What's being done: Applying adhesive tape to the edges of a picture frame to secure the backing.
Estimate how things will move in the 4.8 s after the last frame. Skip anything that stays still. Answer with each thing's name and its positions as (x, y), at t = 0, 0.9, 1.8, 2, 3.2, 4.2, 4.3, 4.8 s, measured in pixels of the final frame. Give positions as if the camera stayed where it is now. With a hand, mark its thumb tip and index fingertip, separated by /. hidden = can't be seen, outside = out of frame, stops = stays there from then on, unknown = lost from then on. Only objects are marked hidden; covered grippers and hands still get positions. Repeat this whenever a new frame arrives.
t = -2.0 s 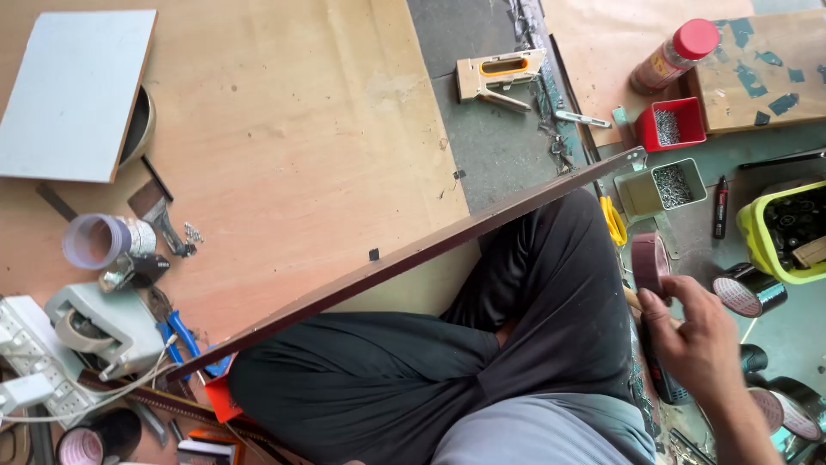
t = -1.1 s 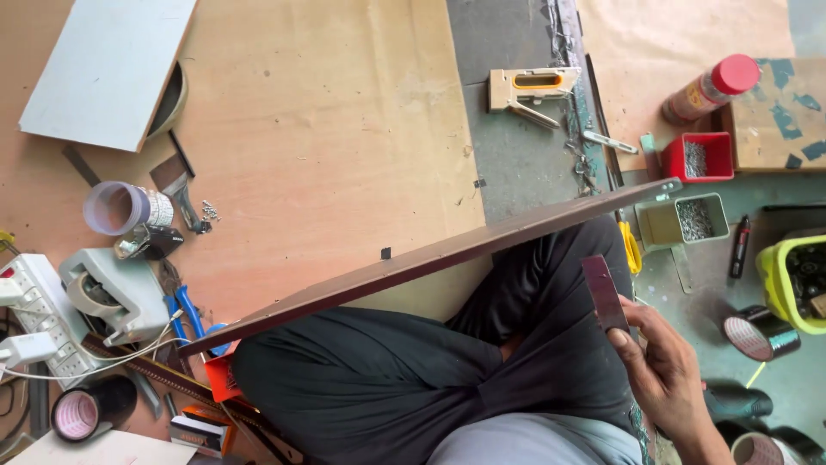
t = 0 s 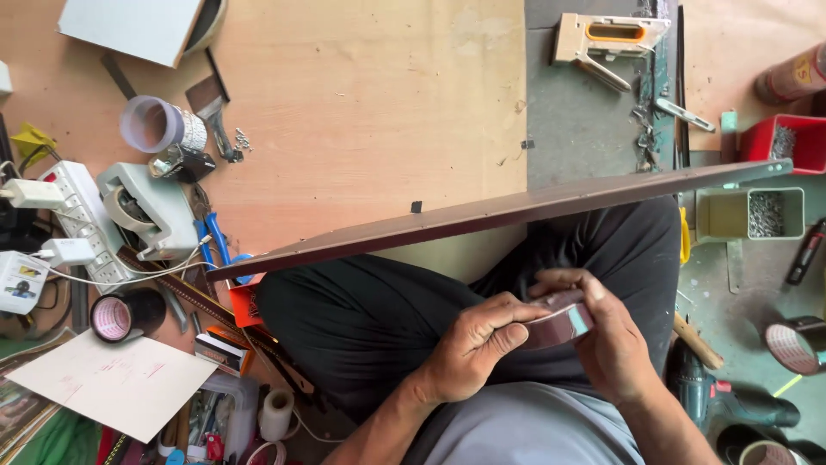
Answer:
maroon tape roll: (552, 320) (545, 315) (550, 315) (545, 325) (528, 314) (561, 326) (565, 335) (560, 336)
left hand: (526, 330)/(546, 315) (540, 337)/(548, 308) (543, 360)/(556, 330) (543, 354)/(557, 324) (494, 323)/(518, 311) (546, 356)/(565, 325) (553, 361)/(572, 333) (551, 355)/(555, 356)
right hand: (589, 285)/(543, 280) (585, 283)/(542, 294) (566, 316)/(543, 287) (565, 311)/(551, 288) (582, 288)/(542, 305) (616, 266)/(574, 271) (613, 263)/(575, 283) (603, 275)/(584, 305)

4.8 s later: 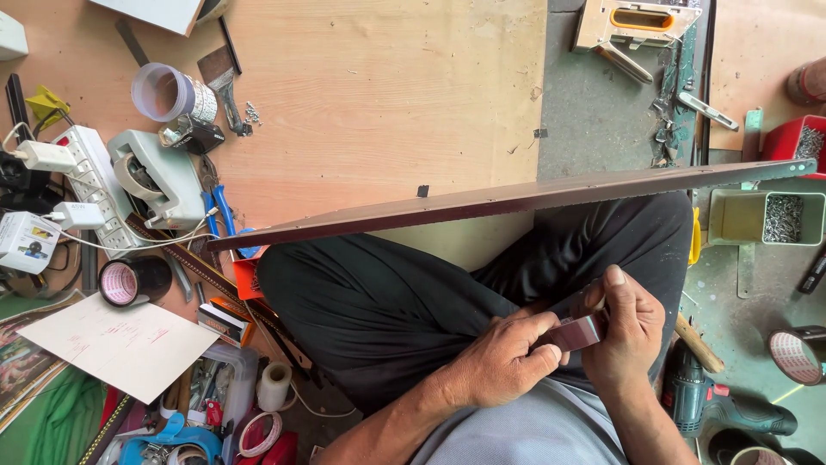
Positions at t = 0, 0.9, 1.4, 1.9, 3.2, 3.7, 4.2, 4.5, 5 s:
maroon tape roll: (568, 332) (535, 289) (511, 271) (504, 267) (574, 217) hidden hidden hidden hidden
left hand: (556, 351)/(561, 352) (528, 331)/(543, 303) (526, 311)/(528, 263) (524, 313)/(523, 261) (240, 308)/(241, 310) (169, 235)/(179, 232) (180, 232)/(191, 230) (182, 229)/(193, 225) (194, 226)/(211, 218)
right hand: (620, 274)/(596, 303) (595, 264)/(591, 250) (548, 297)/(555, 270) (545, 293)/(550, 273) (557, 250)/(555, 199) unknown

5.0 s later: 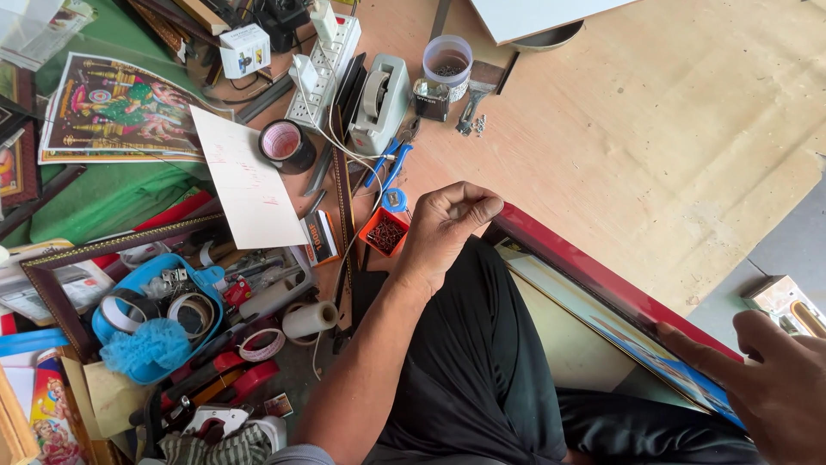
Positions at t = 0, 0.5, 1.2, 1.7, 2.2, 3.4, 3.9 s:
left hand: (498, 203)/(499, 204) (490, 204)/(507, 207) (479, 205)/(457, 176) (554, 248)/(441, 189) (596, 300)/(602, 243) (574, 310)/(587, 261) (634, 356)/(669, 304)
right hand: (709, 379)/(668, 332) (709, 378)/(667, 328) (697, 368)/(650, 322) (698, 372)/(647, 319) (750, 397)/(717, 350) outside outside

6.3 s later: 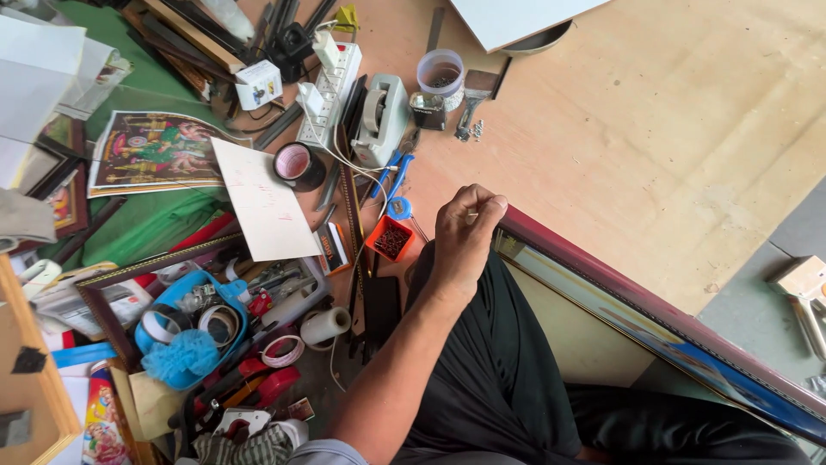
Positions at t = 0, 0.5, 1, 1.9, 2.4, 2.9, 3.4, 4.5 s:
dark-framed portrait picture: (671, 336) (671, 341) (696, 350) (703, 345) (691, 341) (683, 341) (678, 341) (681, 332)
left hand: (500, 200)/(499, 216) (489, 195)/(490, 214) (487, 198)/(485, 219) (486, 193)/(487, 213) (486, 194)/(488, 212) (484, 197)/(483, 215) (484, 195)/(481, 215) (488, 192)/(510, 157)

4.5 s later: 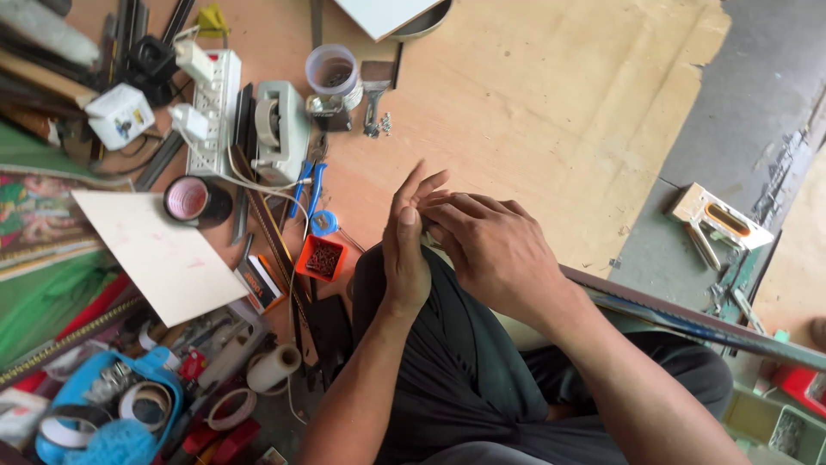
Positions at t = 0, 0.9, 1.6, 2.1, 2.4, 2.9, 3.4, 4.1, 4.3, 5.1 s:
maroon tape roll: hidden outside outside outside (812, 41) (567, 85) (593, 63) (606, 92) (655, 94) hidden
dark-framed portrait picture: (613, 297) (622, 287) (639, 287) (775, 278) (742, 265) (720, 275) (714, 269) (667, 271) (681, 283) (708, 296)
left hand: (404, 206)/(420, 163) (393, 183)/(413, 192) (645, 267)/(643, 255) (601, 228)/(565, 218) (537, 185)/(528, 180) (556, 109)/(522, 110) (563, 99)/(522, 94) (574, 113)/(524, 111) (621, 146)/(535, 112) (530, 158)/(551, 146)
right hand: (434, 233)/(428, 209) outside outside outside outside (625, 196)/(726, 123) unknown

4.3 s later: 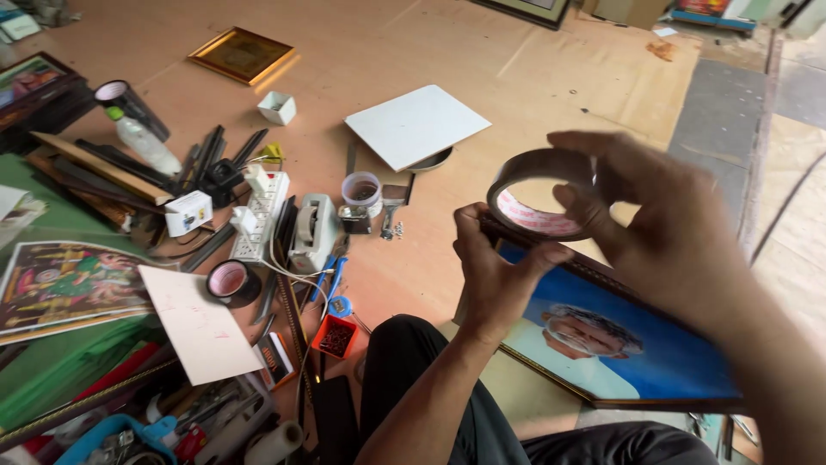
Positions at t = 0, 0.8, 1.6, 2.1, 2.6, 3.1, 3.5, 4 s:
maroon tape roll: (549, 195) hidden hidden hidden outside outside outside hidden
dark-framed portrait picture: (607, 329) (625, 338) (615, 335) (650, 324) (667, 346) (664, 351) (653, 349) (639, 355)
left hand: (551, 233)/(499, 213) (495, 240)/(511, 235) (550, 247)/(526, 233) (543, 244)/(538, 207) (594, 296)/(595, 255) (579, 309)/(586, 268) (566, 314)/(582, 278) (609, 337)/(617, 295)

